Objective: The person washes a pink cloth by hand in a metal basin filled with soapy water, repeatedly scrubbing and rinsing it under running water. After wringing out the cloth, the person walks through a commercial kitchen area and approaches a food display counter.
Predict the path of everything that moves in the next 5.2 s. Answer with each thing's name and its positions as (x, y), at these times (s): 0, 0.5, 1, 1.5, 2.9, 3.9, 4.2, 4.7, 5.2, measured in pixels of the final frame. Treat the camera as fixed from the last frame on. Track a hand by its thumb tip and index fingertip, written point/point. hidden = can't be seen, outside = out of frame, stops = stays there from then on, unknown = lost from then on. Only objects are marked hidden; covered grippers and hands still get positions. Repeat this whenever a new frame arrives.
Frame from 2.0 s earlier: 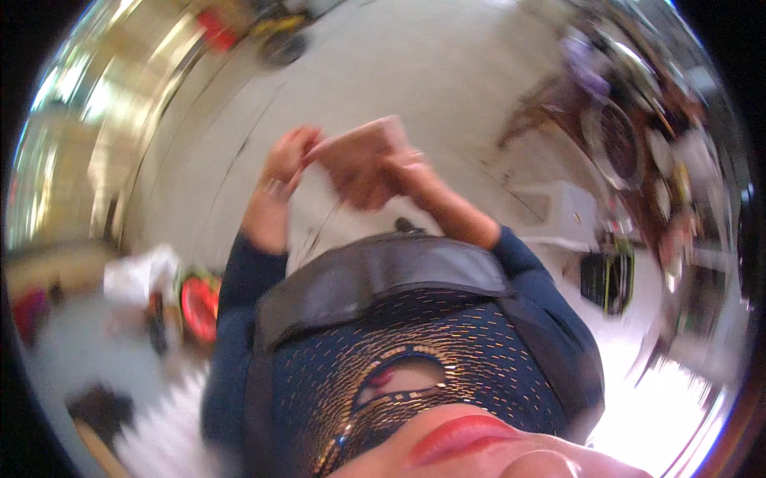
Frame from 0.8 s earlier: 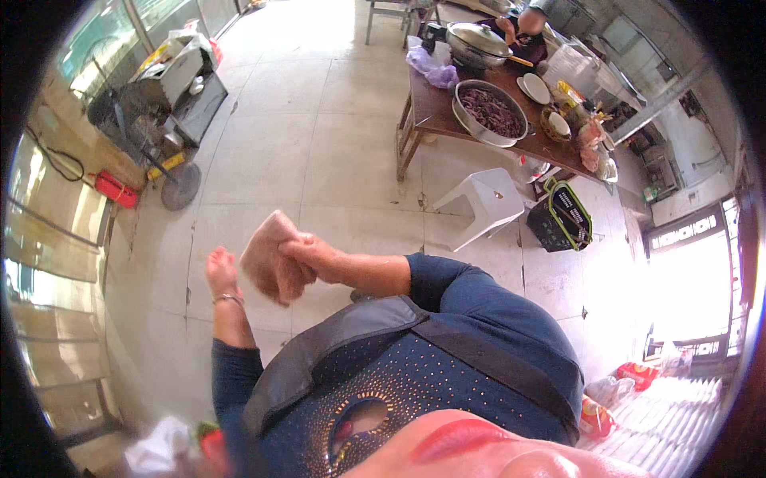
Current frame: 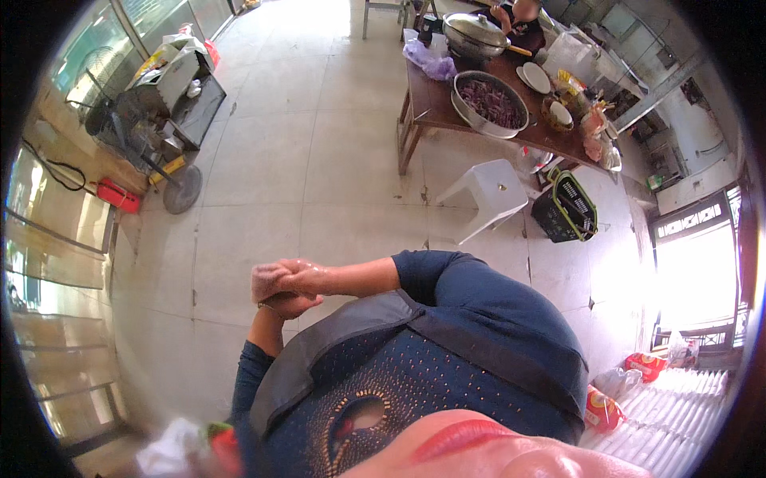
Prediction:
pink cloth: (268, 282) (273, 286) (287, 260) (278, 317) (373, 176) (184, 269) (168, 280) (111, 317) (91, 290)
left hand: (315, 300)/(311, 270) (286, 300)/(279, 280) (221, 272)/(229, 265) (189, 265)/(203, 250) (256, 352)/(254, 354) (195, 282)/(188, 268) (176, 276)/(167, 262) (100, 326)/(107, 316) (78, 276)/(87, 267)
right hand: (277, 289)/(262, 278) (281, 313)/(275, 301) (289, 256)/(281, 258) (277, 298)/(273, 320) (394, 158)/(368, 166) (189, 288)/(191, 292) (177, 299)/(181, 306) (134, 280)/(139, 283) (65, 276)/(59, 272)

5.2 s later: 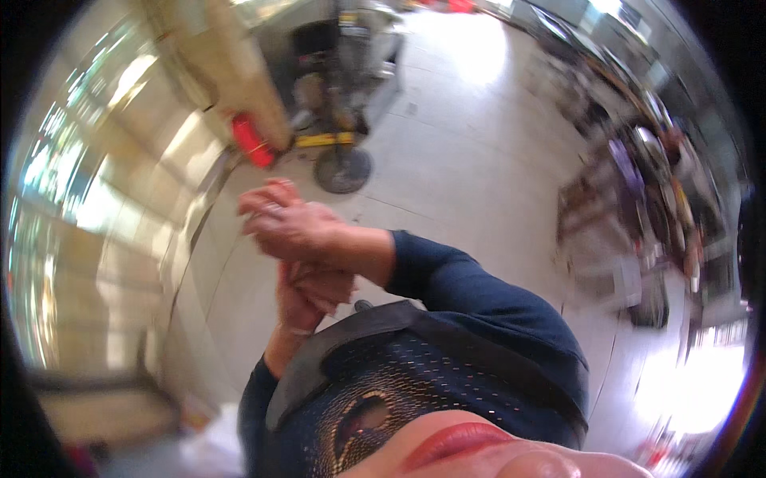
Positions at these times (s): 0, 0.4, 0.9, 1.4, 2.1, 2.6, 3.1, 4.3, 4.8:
pink cloth: (323, 284) (290, 248) (264, 218) (267, 228) (247, 262) (211, 267) (169, 277) (124, 249) (110, 197)
left hand: (286, 248)/(326, 245) (260, 216)/(299, 217) (242, 208)/(266, 207) (248, 213)/(270, 212) (234, 262)/(250, 251) (194, 265)/(206, 261) (162, 279)/(173, 271) (119, 251)/(119, 249) (106, 199)/(107, 197)
right hand: (264, 241)/(254, 231) (278, 219)/(275, 209) (422, 299)/(426, 301) (431, 310)/(432, 305) (427, 282)/(425, 273) (387, 297)/(388, 290) (335, 299)/(337, 294) (164, 215)/(170, 217) (120, 196)/(121, 198)

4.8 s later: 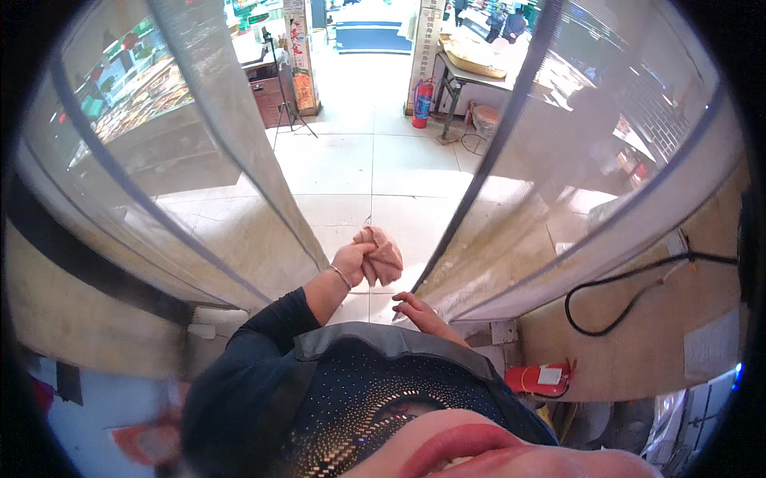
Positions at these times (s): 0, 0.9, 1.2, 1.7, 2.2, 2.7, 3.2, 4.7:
pink cloth: (379, 255) (293, 129) (305, 101) (300, 85) (280, 79) (258, 78) (200, 110) (152, 178)
left hand: (369, 244)/(374, 238) (285, 124)/(292, 123) (302, 101)/(305, 99) (297, 88)/(297, 79) (271, 85)/(272, 78) (244, 89)/(246, 90) (202, 109)/(202, 111) (148, 179)/(152, 180)
right hand: (399, 308)/(393, 302) (425, 169)/(423, 169) (364, 108)/(356, 115) (305, 85)/(295, 93) (288, 76)/(280, 84) (257, 77)/(255, 81) (208, 111)/(203, 109) (199, 156)/(204, 159)

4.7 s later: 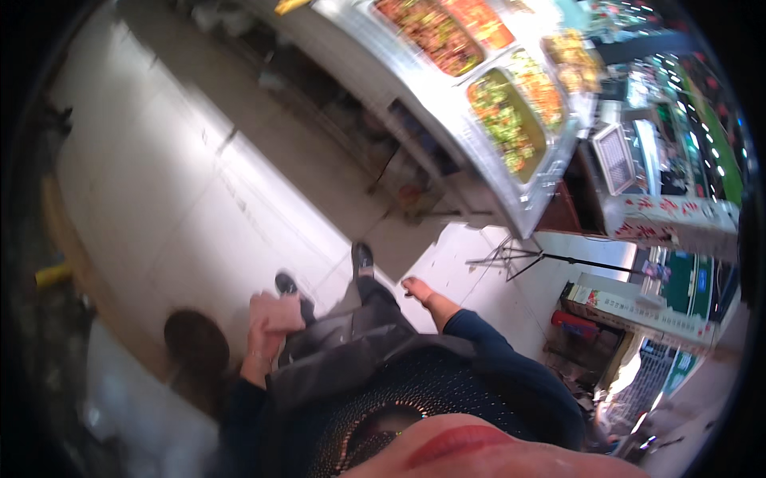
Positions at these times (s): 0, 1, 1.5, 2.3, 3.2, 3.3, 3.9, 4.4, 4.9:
pink cloth: (278, 312) (293, 313) (296, 310) (303, 298) (314, 290) (317, 294) (263, 352) (310, 460) outside
black power cord with plug: hidden (391, 176) (384, 187) (440, 161) hidden hidden hidden hidden hidden
left hand: (265, 315)/(272, 305) (282, 306)/(283, 300) (285, 304)/(286, 299) (289, 296)/(292, 289) (306, 311)/(304, 294) (308, 312)/(305, 292) (274, 331)/(269, 309) (302, 403)/(299, 362) (454, 446)/(478, 432)
right hand: (400, 281)/(401, 282) (373, 189)/(367, 194) (376, 190)/(371, 195) (437, 169)/(441, 165) (397, 250)/(400, 246) (401, 260)/(404, 259) (424, 290)/(420, 283) (378, 372)/(367, 364) (424, 427)/(406, 420)

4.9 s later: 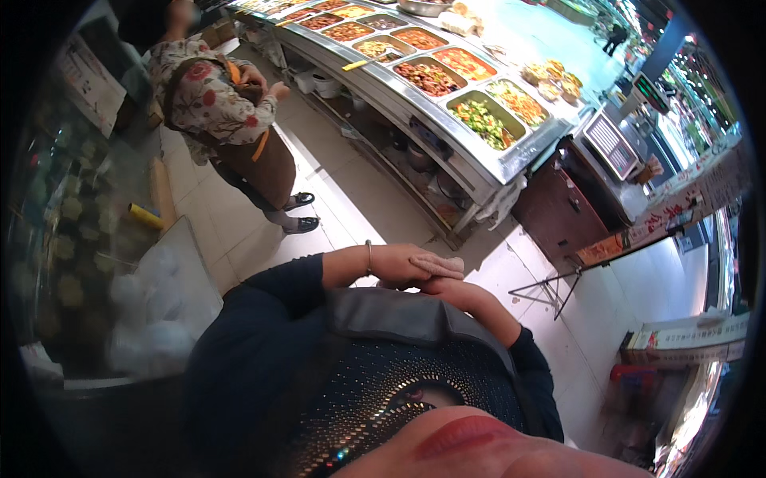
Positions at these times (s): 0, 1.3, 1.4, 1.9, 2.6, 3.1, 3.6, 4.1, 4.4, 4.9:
pink cloth: (439, 266) (410, 238) (414, 246) (300, 293) (186, 266) (186, 266) (196, 278) hidden hidden hidden
left hand: (433, 278)/(462, 276) (413, 237)/(434, 242) (418, 250)/(438, 245) (303, 276)/(314, 265) (173, 269)/(183, 257) (193, 259)/(198, 261) (328, 275)/(331, 286) (410, 292)/(408, 295) (534, 288)/(529, 290) (586, 302)/(582, 302)
right hand: (415, 299)/(399, 290) (468, 323)/(464, 317) (458, 312)/(452, 306) (417, 281)/(411, 281) (367, 296)/(366, 297) (372, 333)/(373, 330) (442, 384)/(442, 378) (498, 418)/(497, 416) (510, 434)/(505, 433) (557, 431)/(554, 429)

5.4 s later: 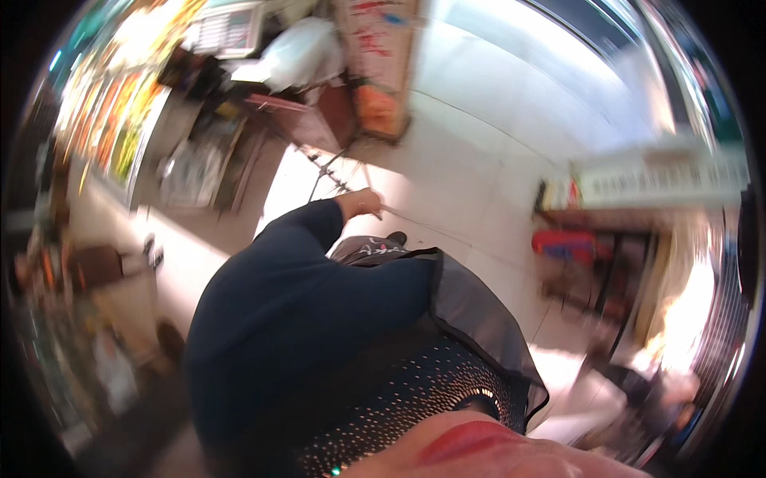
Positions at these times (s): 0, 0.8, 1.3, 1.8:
left hand: (369, 213)/(375, 211) (323, 368)/(329, 369) (284, 408)/(291, 408) (234, 388)/(237, 387)
right hand: (498, 301)/(493, 300) (378, 237)/(382, 236) (268, 279)/(279, 273) (205, 253)/(213, 250)

